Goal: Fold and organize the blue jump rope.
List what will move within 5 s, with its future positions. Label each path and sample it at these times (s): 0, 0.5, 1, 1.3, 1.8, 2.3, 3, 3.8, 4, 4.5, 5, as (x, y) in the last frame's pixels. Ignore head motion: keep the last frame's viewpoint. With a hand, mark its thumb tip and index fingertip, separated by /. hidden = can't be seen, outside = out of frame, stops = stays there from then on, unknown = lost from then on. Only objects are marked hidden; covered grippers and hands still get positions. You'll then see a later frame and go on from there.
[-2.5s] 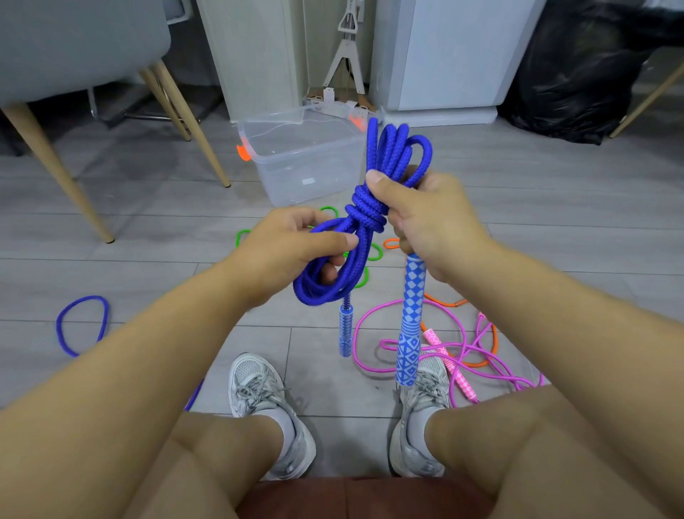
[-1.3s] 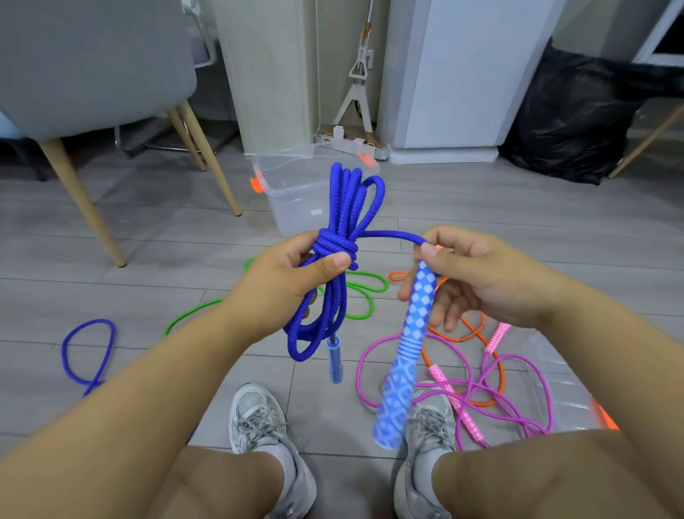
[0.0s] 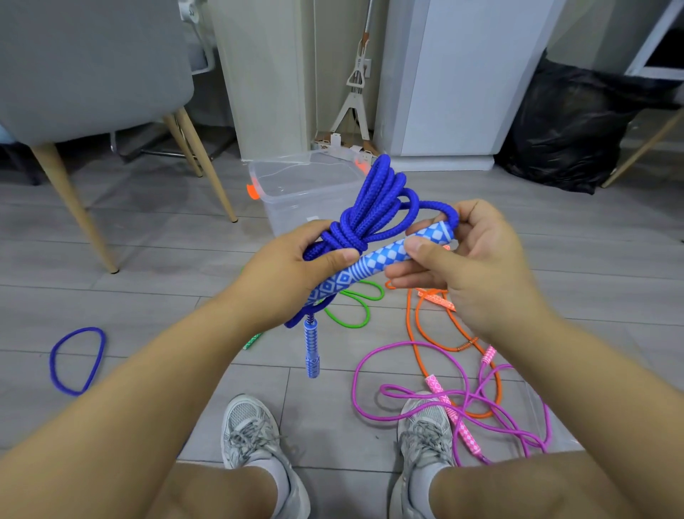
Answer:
blue jump rope: (345, 234) (345, 237) (360, 239) (355, 248) (373, 266) (409, 270) (385, 320) (383, 305) (384, 309) (393, 317) (391, 315)
left hand: (357, 249)/(361, 237) (360, 248)/(362, 244) (365, 244)/(369, 232) (363, 259)/(361, 240) (355, 281)/(345, 270) (337, 308)/(325, 293) (313, 322)/(308, 311) (299, 327)/(298, 325) (317, 317)/(303, 321) (307, 327)/(308, 331) (296, 324)/(298, 326)
right hand: (405, 241)/(428, 222) (399, 239)/(421, 225) (394, 234)/(404, 233) (403, 214)/(401, 213) (407, 244)/(419, 239) (446, 258)/(459, 249) (416, 318)/(419, 315) (449, 298)/(443, 296) (440, 297)/(441, 300) (458, 297)/(455, 297) (453, 298)/(451, 301)

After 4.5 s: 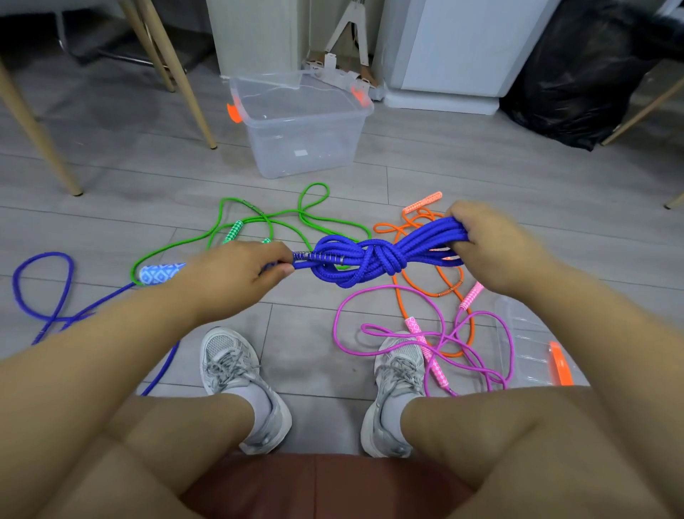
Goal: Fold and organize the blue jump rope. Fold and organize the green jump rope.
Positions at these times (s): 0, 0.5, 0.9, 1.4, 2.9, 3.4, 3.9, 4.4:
blue jump rope: (383, 257) (381, 255) (359, 261) (312, 231) (299, 307) stops
green jump rope: (273, 217) (273, 217) (273, 217) (273, 217) (273, 217) (273, 217) (256, 212) (259, 215)
left hand: (294, 260)/(294, 265) (282, 255)/(284, 259) (282, 274)/(286, 275) (244, 272)/(238, 266) (259, 294)/(253, 293) (247, 277)/(243, 269) (245, 262)/(248, 259) (257, 266)/(251, 262)
right hand: (455, 239)/(454, 238) (450, 240)/(450, 241) (402, 252)/(401, 243) (302, 207)/(310, 211) (307, 319)/(310, 313) (329, 270)/(332, 263) (318, 266)/(320, 261) (317, 268)/(320, 264)

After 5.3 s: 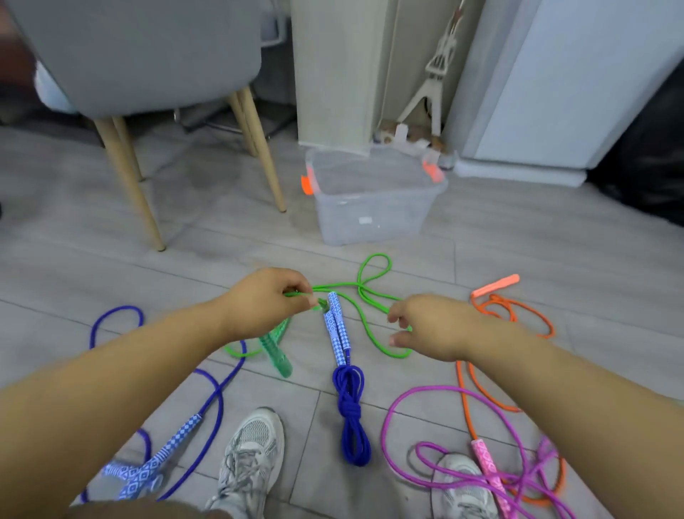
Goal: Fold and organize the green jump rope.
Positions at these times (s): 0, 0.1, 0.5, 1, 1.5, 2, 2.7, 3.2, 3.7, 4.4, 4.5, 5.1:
green jump rope: (326, 291) (343, 296) (408, 334) (476, 307) (444, 343) (442, 360) (415, 313) (412, 325) (380, 323) (343, 336) (352, 341) (395, 350)
left hand: (317, 299)/(312, 303) (328, 292)/(327, 301) (385, 269)/(389, 291) (424, 282)/(420, 288) (439, 293)/(438, 325) (440, 343)/(447, 328) (343, 254)/(354, 252) (409, 248)/(394, 246) (368, 235)/(386, 255) (346, 246)/(369, 260) (372, 262)/(390, 277) (435, 304)/(448, 319)
right hand: (384, 339)/(384, 316) (378, 328)/(380, 297) (442, 318)/(448, 332) (632, 332)/(615, 336) (542, 344)/(561, 370) (484, 401)/(481, 351) (475, 381)/(466, 380) (439, 378)/(432, 390) (444, 388)/(435, 389) (491, 370)/(483, 386) (477, 369)/(461, 376) (460, 309)/(466, 331)

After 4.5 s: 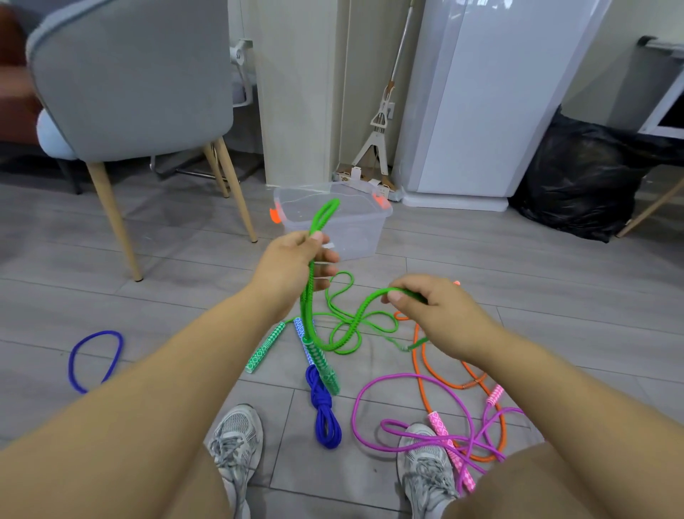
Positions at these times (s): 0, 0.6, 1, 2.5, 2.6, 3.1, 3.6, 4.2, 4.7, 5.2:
green jump rope: (310, 294) (341, 299) (328, 308) (331, 256) (329, 256) (327, 260) (306, 252) (324, 266) (339, 275) (333, 276)
left hand: (318, 234)/(330, 241) (359, 257)/(368, 265) (354, 252)/(366, 262) (331, 211)/(349, 224) (326, 208)/(348, 221) (327, 209)/(339, 219) (292, 192)/(299, 209) (337, 227)/(341, 239) (344, 226)/(344, 248) (346, 227)/(348, 250)
right hand: (386, 293)/(380, 302) (373, 257)/(381, 274) (370, 265)/(374, 272) (361, 248)/(364, 246) (363, 249)/(368, 246) (356, 266)/(356, 262) (423, 304)/(427, 321) (373, 261)/(368, 283) (353, 239)/(352, 261) (387, 261)/(385, 270)

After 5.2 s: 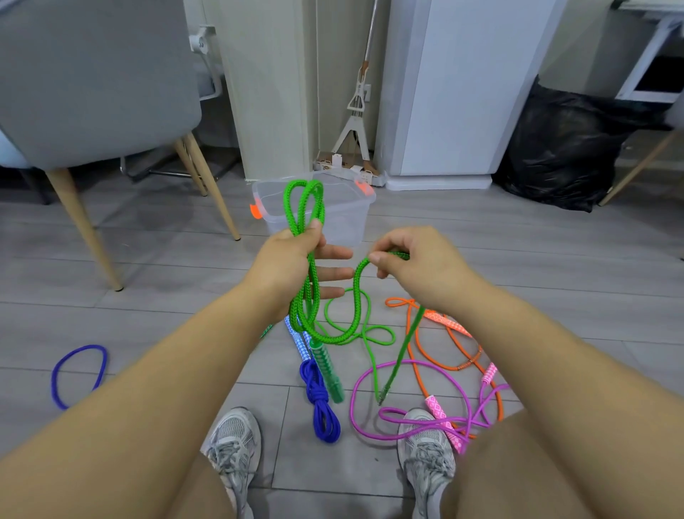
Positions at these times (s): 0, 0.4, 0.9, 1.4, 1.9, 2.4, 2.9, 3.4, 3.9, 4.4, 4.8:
green jump rope: (311, 273) (327, 273) (330, 279) (264, 247) (305, 246) (307, 247) (310, 246) (262, 241) (278, 253) (309, 268) (305, 267)
left hand: (321, 220)/(325, 243) (340, 229)/(352, 242) (350, 238)/(362, 263) (279, 196)/(281, 223) (323, 217)/(334, 226) (321, 217)/(332, 233) (320, 205)/(334, 234) (258, 189)/(258, 214) (299, 199)/(295, 229) (323, 210)/(323, 255) (335, 211)/(319, 254)
right hand: (367, 252)/(366, 261) (345, 251)/(335, 249) (355, 246)/(355, 243) (432, 244)/(423, 247) (343, 240)/(343, 234) (336, 249)/(321, 236) (330, 255)/(334, 263) (403, 295)/(407, 308) (336, 266)/(335, 277) (320, 242)/(320, 258) (326, 248)/(335, 256)

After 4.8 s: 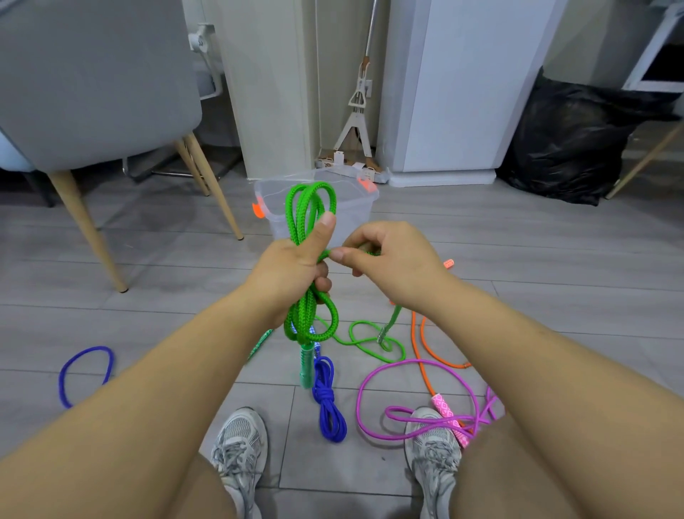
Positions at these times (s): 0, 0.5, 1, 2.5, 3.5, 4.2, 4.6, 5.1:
green jump rope: (310, 268) (273, 247) (315, 251) (281, 242) (314, 269) (298, 248) (260, 238) (307, 248)
left hand: (339, 210)/(323, 254) (309, 252)/(295, 238) (341, 224)/(344, 237) (298, 213)/(301, 223) (338, 221)/(329, 269) (335, 255)/(320, 244) (294, 241)/(274, 234) (331, 227)/(332, 239)
right hand: (330, 248)/(340, 256) (411, 256)/(396, 254) (351, 227)/(362, 230) (349, 277)/(345, 282) (316, 262)/(348, 249) (360, 265)/(366, 266) (424, 263)/(419, 272) (363, 224)/(374, 223)

